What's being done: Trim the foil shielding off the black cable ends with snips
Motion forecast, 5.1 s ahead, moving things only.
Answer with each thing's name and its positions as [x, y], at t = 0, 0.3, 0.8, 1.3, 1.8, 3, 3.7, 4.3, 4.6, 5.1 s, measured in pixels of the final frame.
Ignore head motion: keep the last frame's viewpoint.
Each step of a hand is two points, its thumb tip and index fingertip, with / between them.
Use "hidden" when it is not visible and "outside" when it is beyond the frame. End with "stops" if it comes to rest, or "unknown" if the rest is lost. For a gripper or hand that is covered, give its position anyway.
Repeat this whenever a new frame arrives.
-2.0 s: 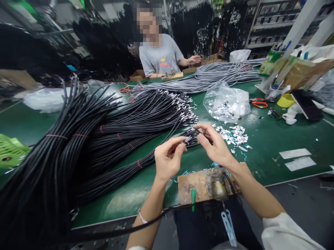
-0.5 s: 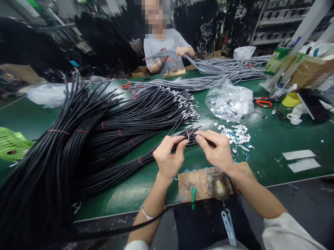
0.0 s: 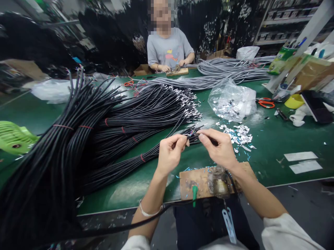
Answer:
black thread snips: [213, 141] [214, 138] [209, 130] [240, 117] [216, 133] [222, 131] [217, 133] [209, 144] stops
black cable: [177, 142] [185, 144] [186, 144] [185, 143] [185, 144] [196, 155] stops
black cable: hidden hidden hidden hidden hidden [188, 138] [190, 129] [181, 141] [181, 140] [178, 143]
left hand: [186, 137]/[188, 148] [193, 141]/[194, 146] [194, 138]/[193, 140] [193, 136]/[192, 146] [193, 137]/[194, 143] [190, 143]/[192, 142] [194, 129]/[198, 119] [187, 136]/[190, 135] [190, 137]/[191, 133] [188, 137]/[187, 136]
right hand: [199, 137]/[195, 135] [198, 138]/[201, 139] [196, 133]/[201, 136] [221, 119]/[219, 122] [202, 132]/[199, 134] [211, 126]/[208, 130] [206, 131]/[202, 129] [201, 138]/[193, 129] [199, 141]/[193, 128] [196, 139]/[190, 133]

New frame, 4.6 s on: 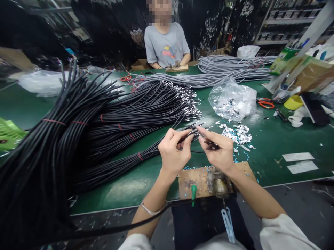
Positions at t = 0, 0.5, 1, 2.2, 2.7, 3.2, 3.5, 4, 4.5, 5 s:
black thread snips: [210, 143] [210, 143] [212, 142] [218, 133] [217, 141] [215, 144] [220, 134] [216, 139] [216, 130] [215, 138]
black cable: [182, 139] [178, 142] [179, 144] [191, 143] [186, 142] [189, 142] [196, 145] [187, 140] stops
left hand: [191, 135]/[192, 132] [189, 135]/[188, 135] [188, 136]/[189, 136] [205, 142]/[197, 146] [196, 137]/[196, 149] [200, 138]/[194, 144] [201, 143]/[203, 146] [196, 136]/[198, 144] [197, 141]/[198, 139] [194, 139]/[195, 137]
right hand: [200, 140]/[194, 127] [198, 139]/[191, 131] [197, 138]/[191, 134] [201, 132]/[203, 139] [203, 136]/[198, 134] [203, 139]/[201, 140] [209, 132]/[207, 135] [204, 135]/[199, 133] [202, 135]/[197, 136] [203, 134]/[200, 136]

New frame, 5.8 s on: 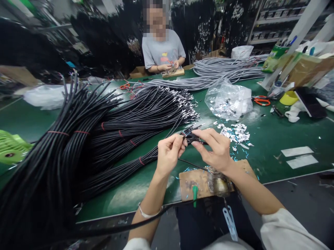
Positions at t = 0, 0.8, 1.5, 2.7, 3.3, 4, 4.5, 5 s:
black thread snips: [203, 141] [197, 140] [195, 143] [209, 141] [210, 139] [213, 131] [214, 129] [209, 131]
black cable: [178, 143] [178, 145] [176, 143] [178, 143] [180, 144] [185, 144] [185, 148] [185, 143]
left hand: [182, 136]/[186, 146] [186, 136]/[180, 152] [183, 136]/[183, 150] [187, 140]/[184, 138] [188, 139]/[189, 147] [194, 142]/[194, 142] [195, 140]/[196, 145] [195, 139]/[196, 149]
right hand: [194, 142]/[192, 133] [191, 144]/[188, 134] [194, 142]/[190, 137] [197, 136]/[191, 135] [197, 140]/[196, 134] [197, 134]/[201, 138] [211, 124]/[210, 129] [194, 136]/[199, 140]

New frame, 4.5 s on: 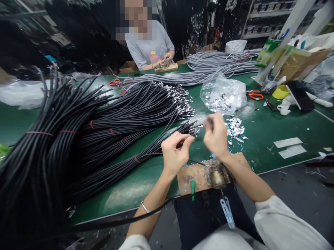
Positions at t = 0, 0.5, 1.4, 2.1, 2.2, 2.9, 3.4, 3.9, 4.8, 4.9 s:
black thread snips: [210, 124] [205, 125] [208, 132] [210, 132] [209, 132] [210, 132] [207, 137] [208, 133] [202, 140] [202, 139]
black cable: [181, 144] [181, 139] [179, 139] [180, 142] [180, 142] [179, 141] [179, 142] [180, 143] [172, 143] [171, 143]
left hand: [191, 136]/[193, 140] [192, 134]/[192, 144] [191, 134]/[190, 140] [192, 137]/[191, 149] [191, 137]/[191, 148] [189, 138]/[188, 141] [194, 139]/[190, 142] [193, 145]/[188, 148] [181, 139]/[180, 142] [180, 139]/[180, 141]
right hand: [208, 119]/[207, 123] [191, 131]/[195, 135] [195, 131]/[192, 131] [194, 135]/[192, 137] [194, 134]/[193, 136] [194, 131]/[195, 135] [195, 133]/[196, 134] [191, 135]/[192, 141] [190, 138]/[183, 135] [189, 138]/[183, 135]

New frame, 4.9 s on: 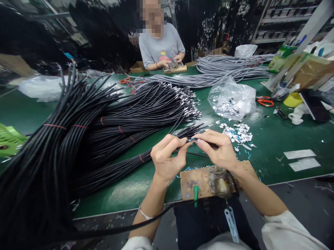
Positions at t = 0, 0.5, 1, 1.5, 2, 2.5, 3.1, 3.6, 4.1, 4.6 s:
black thread snips: [210, 144] [214, 142] [218, 137] [216, 131] [240, 124] [221, 140] [222, 139] [222, 140] [222, 139] [218, 141]
black cable: [178, 146] [180, 143] [184, 144] [188, 143] [186, 146] [190, 144] [191, 145] [191, 146] [190, 145] [193, 144]
left hand: [188, 143]/[188, 144] [188, 141]/[188, 141] [194, 141]/[194, 142] [199, 140]/[199, 142] [197, 140]/[197, 145] [198, 142]/[200, 138] [200, 142]/[202, 148] [202, 144]/[202, 150] [202, 145]/[200, 137] [201, 143]/[204, 142]
right hand: [198, 142]/[191, 138] [200, 138]/[194, 135] [200, 139]/[200, 135] [201, 136]/[203, 139] [225, 121]/[226, 125] [206, 136]/[205, 137] [207, 135]/[204, 134] [210, 138]/[203, 137] [207, 138]/[204, 136] [214, 143]/[207, 143]

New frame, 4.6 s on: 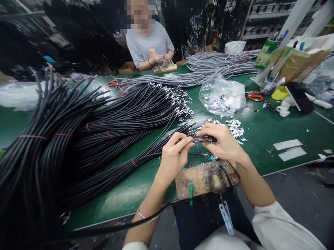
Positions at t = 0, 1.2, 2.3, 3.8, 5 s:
black thread snips: [209, 139] [211, 140] [207, 140] [206, 142] [203, 146]
black cable: [184, 144] [182, 145] [179, 145] stops
left hand: [192, 142]/[195, 141] [193, 143]/[193, 144] [187, 140]/[190, 147] [186, 139]/[189, 145] [185, 138]/[187, 146]
right hand: [204, 141]/[198, 141] [202, 140]/[192, 136] [196, 141]/[190, 138] [197, 137]/[191, 133] [197, 140]/[190, 132]

